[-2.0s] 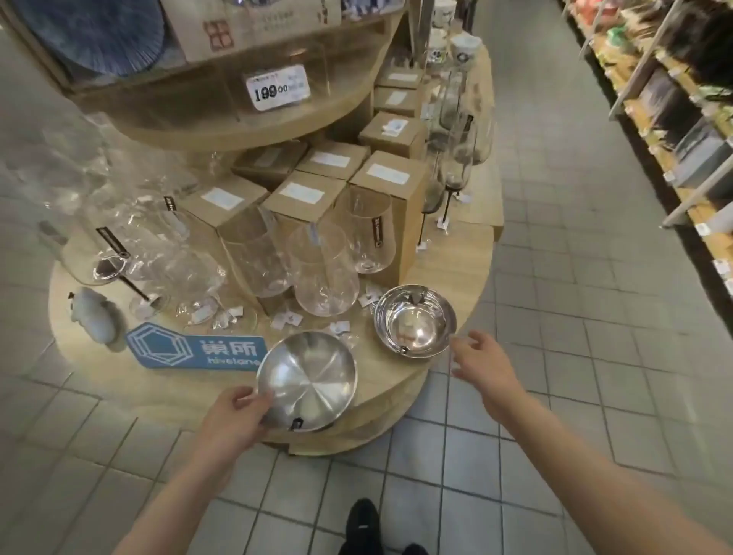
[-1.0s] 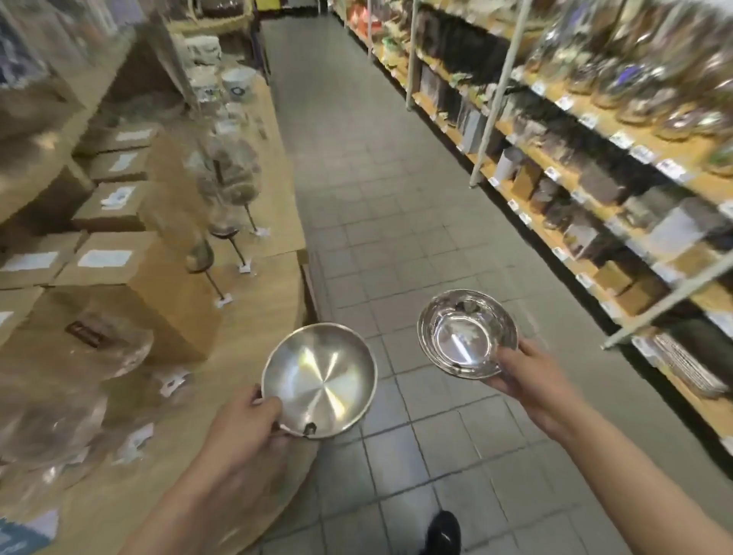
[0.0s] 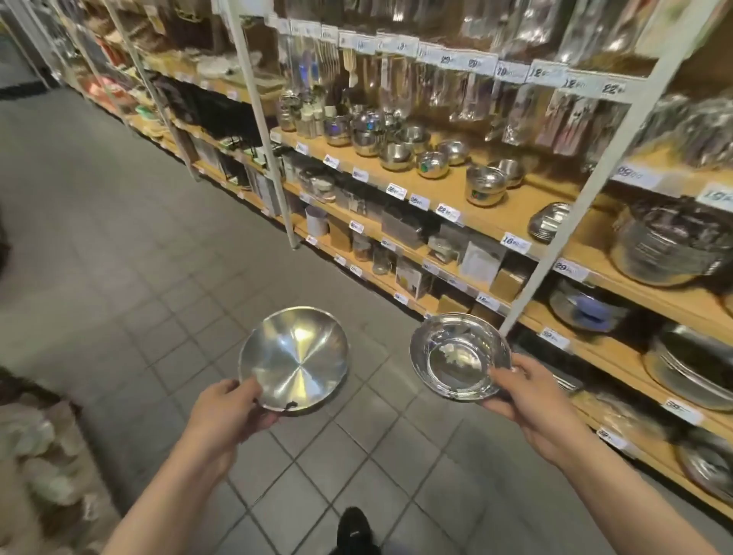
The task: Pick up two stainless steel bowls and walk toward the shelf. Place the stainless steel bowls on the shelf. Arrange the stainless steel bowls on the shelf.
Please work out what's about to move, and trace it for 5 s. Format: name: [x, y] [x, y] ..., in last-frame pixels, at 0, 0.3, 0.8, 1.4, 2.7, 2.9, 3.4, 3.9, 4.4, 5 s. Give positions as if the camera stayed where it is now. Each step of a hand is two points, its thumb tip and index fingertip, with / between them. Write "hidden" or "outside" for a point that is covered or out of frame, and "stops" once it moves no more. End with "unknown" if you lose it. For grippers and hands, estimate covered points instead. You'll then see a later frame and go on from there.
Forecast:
wide brushed steel bowl: [294, 358] [322, 243] [380, 164] [421, 158] [441, 176] [443, 170] stops
shiny wide-rimmed steel bowl: [460, 356] [453, 265] [472, 184] [493, 159] [496, 155] [506, 156] [498, 151] [493, 152] [488, 157] [487, 163]
left hand: [262, 389]/[270, 391] [291, 273]/[297, 276] [355, 184]/[358, 187] [402, 168]/[402, 170] [425, 183]/[425, 186] [426, 166]/[421, 164] [440, 145]/[443, 144] [464, 152]/[464, 156] [471, 162]/[478, 155] [475, 162]/[485, 165]
right hand: [484, 370]/[486, 356] [475, 279]/[477, 275] [486, 197]/[489, 196] [502, 175]/[504, 176] [503, 171]/[508, 171] [513, 170]/[519, 173] [512, 163]/[511, 165] [503, 165]/[506, 163] [503, 174]/[500, 177] [493, 178]/[498, 183]

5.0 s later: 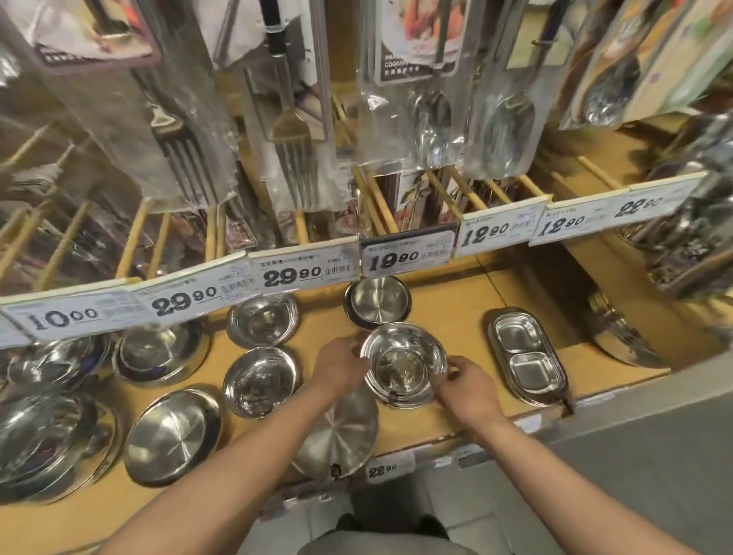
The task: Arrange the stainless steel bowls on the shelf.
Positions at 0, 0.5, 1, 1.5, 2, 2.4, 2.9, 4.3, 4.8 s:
wide brushed steel bowl: [341, 436] [341, 436] [341, 436] [341, 436] [341, 436] [341, 436] [341, 436] [341, 436] [409, 397]
shiny wide-rimmed steel bowl: [402, 363] [416, 333] [416, 331] [365, 350] [323, 387] [316, 396] [323, 405] [204, 500] [268, 467]
shiny wide-rimmed steel bowl: [411, 385] [417, 377] [429, 376] [383, 392] hidden hidden hidden hidden hidden
small shiny steel bowl: hidden [408, 383] [408, 383] [408, 383] [408, 383] [412, 376] [435, 344] [336, 417] [431, 384]
left hand: [365, 358]/[376, 342] [366, 326]/[362, 349] [367, 326]/[365, 351] [324, 377]/[323, 380] [289, 415]/[281, 417] [281, 427]/[277, 426] [288, 433]/[287, 434] [180, 552]/[179, 549] [239, 516]/[243, 507]
right hand: [427, 373]/[433, 370] [450, 343]/[446, 328] [453, 335]/[442, 323] [419, 325]/[417, 327] [423, 372]/[426, 369] [427, 382]/[422, 372] [453, 351]/[450, 342] [356, 418]/[370, 396] [447, 380]/[446, 363]

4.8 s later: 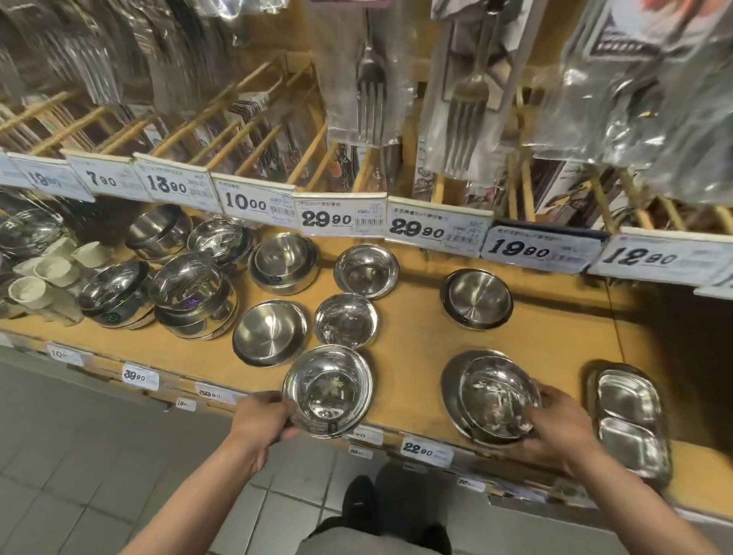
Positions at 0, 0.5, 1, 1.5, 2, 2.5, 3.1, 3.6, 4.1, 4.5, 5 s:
wide brushed steel bowl: [472, 398] [528, 392] stops
shiny wide-rimmed steel bowl: [328, 390] [309, 395] [283, 387] [337, 360] stops
small shiny steel bowl: [499, 397] [510, 392] [510, 392] [510, 392] [510, 392] [510, 392] [510, 392] [519, 393] [505, 373] [430, 359] [418, 364]
small shiny steel bowl: [346, 320] [346, 320] [349, 326] [456, 333] [449, 362] [422, 384] stops
small brushed steel bowl: [269, 332] [269, 332] [269, 332] [269, 332] [269, 332] [266, 330] [255, 332] [265, 324] [280, 330] [280, 318] [270, 325]
left hand: [293, 415]/[298, 410] [273, 418]/[277, 417] [257, 401]/[268, 394] [317, 374]/[320, 370] [316, 360]/[318, 362] [255, 350]/[256, 357] [251, 347]/[247, 348] [259, 339]/[254, 328] [272, 349]/[271, 333] [266, 336]/[267, 319] [257, 339]/[261, 326]
right hand: [518, 403]/[524, 387] [461, 356]/[471, 325] [370, 340]/[374, 332] [472, 357]/[481, 342] [462, 390]/[468, 372] [432, 404]/[443, 392] [500, 416]/[485, 424] [537, 415]/[551, 428] [530, 387]/[530, 393] [452, 373]/[466, 358] [438, 377]/[453, 367]

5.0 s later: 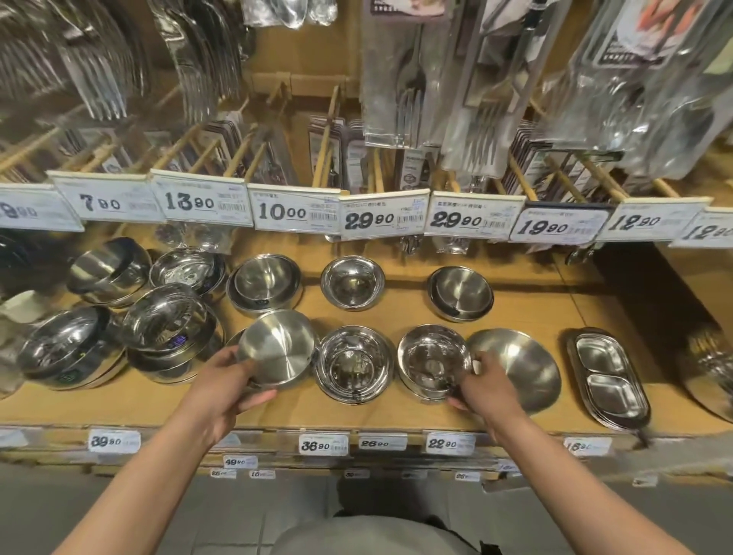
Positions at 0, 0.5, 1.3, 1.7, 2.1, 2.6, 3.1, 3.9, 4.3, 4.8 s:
small brushed steel bowl: [276, 348] [236, 363] [156, 426] [149, 436] [238, 383] [261, 370] [251, 365] stops
shiny wide-rimmed steel bowl: [268, 349] [268, 349] [268, 349] [233, 374] [317, 346] [347, 353] [342, 347] [345, 353] [346, 357] [344, 361]
left hand: [267, 365]/[265, 351] [224, 388]/[221, 371] [137, 458]/[142, 434] [131, 467]/[133, 451] [218, 412]/[221, 391] [243, 384]/[235, 373] [297, 344]/[309, 349] [320, 368]/[301, 353] [308, 359]/[302, 357] [313, 349]/[304, 357]
right hand: [451, 368]/[460, 356] [477, 354]/[478, 352] [258, 391]/[262, 400] [268, 407]/[265, 402] [354, 361]/[353, 355] [384, 367]/[379, 379] [376, 335]/[379, 346] [389, 343]/[387, 344] [387, 356]/[384, 362] [392, 352]/[388, 361]

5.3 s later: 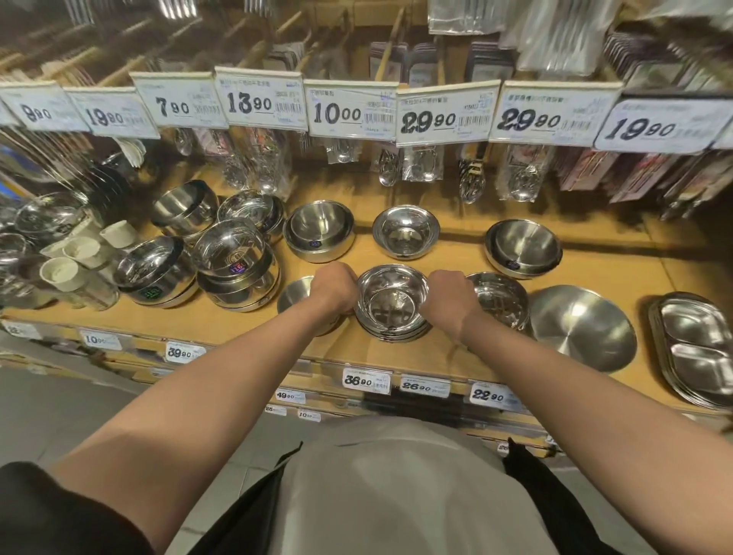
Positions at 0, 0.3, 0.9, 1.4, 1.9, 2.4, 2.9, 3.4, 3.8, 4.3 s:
left hand: [358, 294]/[355, 291] [357, 290]/[357, 289] [434, 274]/[429, 272] [449, 297]/[443, 286] [475, 327]/[474, 338] [459, 307]/[456, 306] [464, 305]/[455, 302] [462, 301]/[458, 307] [463, 303]/[460, 308] [373, 293]/[379, 293]
right hand: [438, 303]/[435, 307] [430, 298]/[424, 301] [517, 299]/[530, 294] [514, 318]/[525, 316] [534, 310]/[532, 314] [523, 321]/[531, 320] [528, 312]/[542, 327] [532, 316]/[546, 327] [534, 316]/[546, 327] [510, 277]/[504, 274]

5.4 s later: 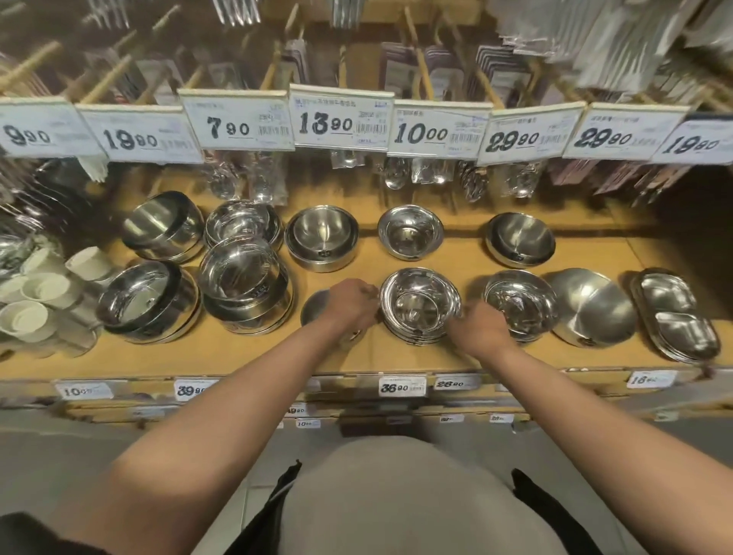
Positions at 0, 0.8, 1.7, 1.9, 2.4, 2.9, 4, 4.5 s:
small brushed steel bowl: [318, 310] [318, 310] [318, 310] [318, 310] [337, 318] [338, 316] [345, 310] [356, 296]
left hand: [379, 303]/[376, 305] [382, 319]/[384, 322] [381, 316]/[385, 315] [381, 316]/[384, 316] [311, 318]/[317, 318] [325, 330]/[304, 320] [324, 312]/[313, 302] [431, 257]/[426, 264]
right hand: [446, 313]/[454, 328] [451, 313]/[451, 324] [454, 322]/[454, 334] [453, 320]/[453, 328] [406, 323]/[398, 319] [385, 349]/[384, 337] [421, 304]/[411, 309] [567, 233]/[555, 243]

